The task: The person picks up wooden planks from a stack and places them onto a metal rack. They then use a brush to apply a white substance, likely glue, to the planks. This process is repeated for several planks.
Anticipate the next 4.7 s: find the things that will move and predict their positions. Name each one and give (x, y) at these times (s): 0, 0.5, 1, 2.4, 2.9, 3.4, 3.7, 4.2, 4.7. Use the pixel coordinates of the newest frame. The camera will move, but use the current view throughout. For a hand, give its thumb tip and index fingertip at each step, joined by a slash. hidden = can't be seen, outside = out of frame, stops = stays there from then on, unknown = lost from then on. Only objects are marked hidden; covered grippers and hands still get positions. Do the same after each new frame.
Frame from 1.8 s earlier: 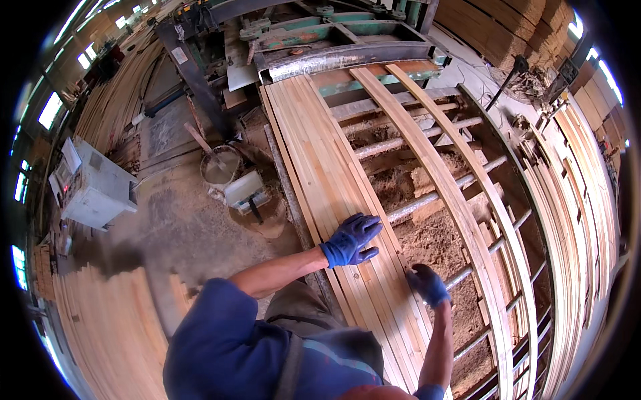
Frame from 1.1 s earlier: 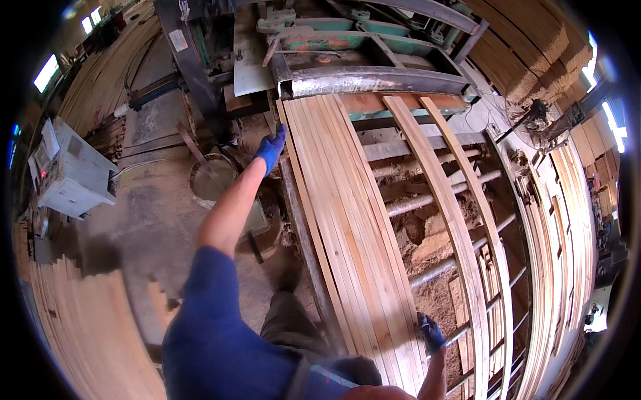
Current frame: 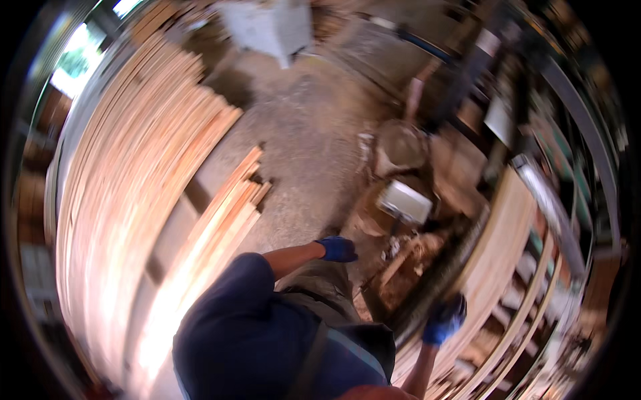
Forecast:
long wooden plank: hidden hidden hidden (206, 160) (208, 156) (202, 147) (198, 146) (182, 153) (149, 165)
left hand: (350, 252)/(346, 250) (237, 199)/(243, 205) (230, 188)/(239, 188) (219, 124)/(215, 129) (217, 123)/(215, 129) (211, 120)/(213, 127) (205, 120)/(212, 125) (192, 116)/(197, 117) (166, 117)/(173, 119)
right hand: (443, 301)/(458, 295) (343, 198)/(340, 196) (294, 96)/(296, 98) (227, 103)/(234, 103) (227, 103)/(232, 105) (226, 99)/(232, 101) (223, 99)/(228, 101) (214, 90)/(222, 92) (187, 103)/(191, 105)

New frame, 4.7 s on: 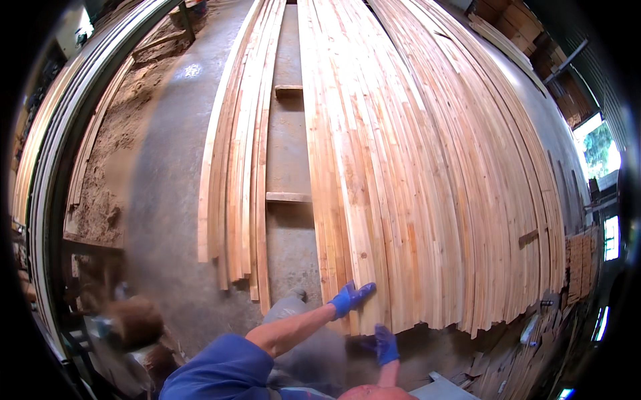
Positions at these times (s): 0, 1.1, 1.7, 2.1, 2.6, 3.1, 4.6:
long wooden plank: (353, 190) (172, 153) (105, 171) (81, 174) (46, 229) (42, 240) (56, 189)
left hand: (377, 286)/(373, 289) (157, 276)/(168, 279) (65, 280)/(75, 281) (49, 285)/(58, 285) unknown
right hand: (377, 324)/(376, 321) (164, 312)/(172, 304) (116, 157)/(111, 170) (82, 138)/(76, 147) (37, 182)/(41, 184) (31, 221)/(34, 226) (35, 228)/(40, 223)

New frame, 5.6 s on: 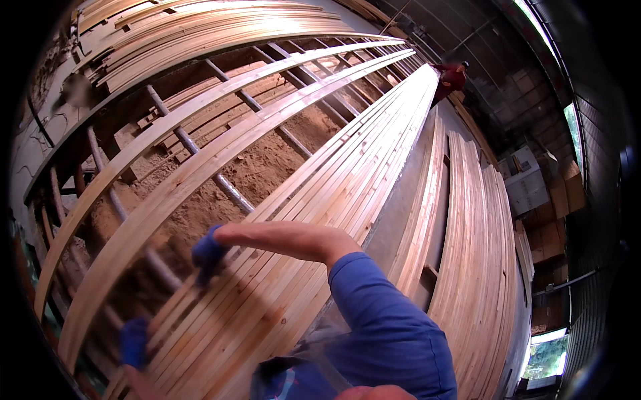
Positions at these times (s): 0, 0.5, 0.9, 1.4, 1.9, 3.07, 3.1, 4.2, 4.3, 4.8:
long wooden plank: (270, 203) (254, 188) (202, 279) (193, 268) (163, 277) hidden hidden hidden hidden hidden
left hand: (142, 326)/(145, 328) (145, 324)/(129, 323) (167, 328)/(154, 330) (179, 328)/(160, 325) (314, 391)/(311, 392) (377, 364)/(376, 355) (370, 367)/(370, 359) outside outside outside
right hand: (202, 287)/(209, 271) (193, 271)/(197, 250) (216, 269)/(212, 256) (212, 254)/(210, 246) (200, 235)/(200, 231) outside outside outside unknown

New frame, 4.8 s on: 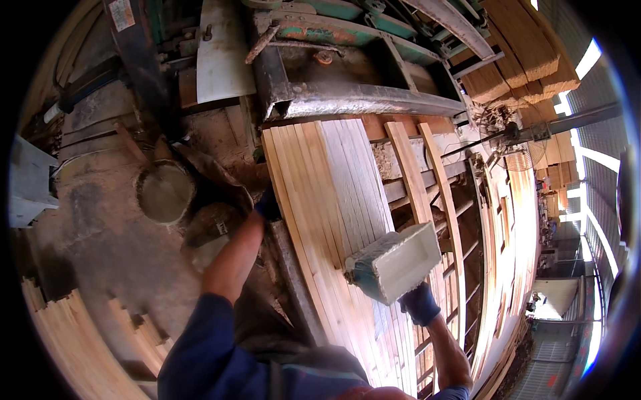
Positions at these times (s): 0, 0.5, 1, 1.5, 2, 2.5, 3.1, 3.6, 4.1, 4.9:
white box-shaped glue applicator with handle: (396, 263) (353, 128) (346, 131) (372, 267) (325, 119) (324, 122) (319, 126) (382, 399) (394, 329) (413, 313)
left hand: (277, 170)/(295, 174) (281, 171)/(301, 176) (280, 168)/(302, 170) (254, 166)/(296, 172) (260, 165)/(298, 170) (261, 164)/(299, 173) (249, 160)/(288, 172) (264, 220)/(265, 213) (282, 245)/(276, 231) (246, 323)/(248, 315)
right hand: (398, 288)/(396, 289) (350, 158)/(351, 169) (340, 166)/(342, 178) (374, 288)/(373, 296) (315, 154)/(314, 168) (315, 158)/(318, 169) (313, 167)/(316, 169) outside (387, 354)/(385, 349) (411, 341)/(409, 334)

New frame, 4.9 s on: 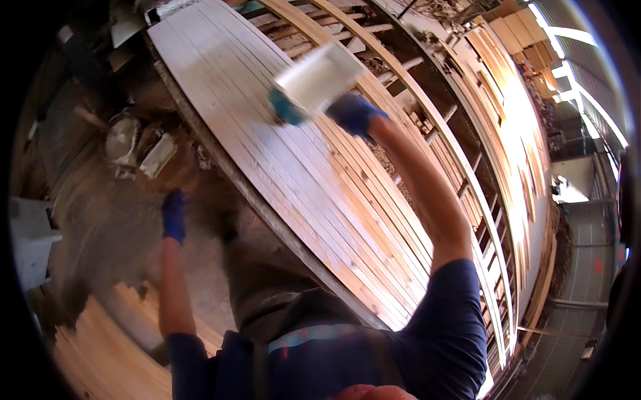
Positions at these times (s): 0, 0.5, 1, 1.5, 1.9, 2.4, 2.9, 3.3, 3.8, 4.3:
white box-shaped glue applicator with handle: (314, 83) (430, 234) (443, 275) (298, 68) (293, 96) (450, 276) (463, 306) (482, 331) (482, 349) (487, 364)
left hand: (175, 192)/(178, 186) (273, 265)/(273, 265) (252, 323)/(256, 327) (235, 282)/(240, 281) (226, 304)/(232, 303) (277, 320)/(279, 317) (319, 367)/(320, 366) (367, 375)/(365, 373) (397, 386)/(396, 382) (452, 379)/(454, 378)
right hand: (324, 108)/(327, 110) (434, 258)/(432, 259) (445, 297)/(444, 294) (312, 92)/(315, 93) (315, 102)/(318, 105) (452, 291)/(448, 287) (464, 318)/(462, 313) (481, 339)/(479, 335) (477, 356)/(476, 353) (481, 370)/(481, 367)

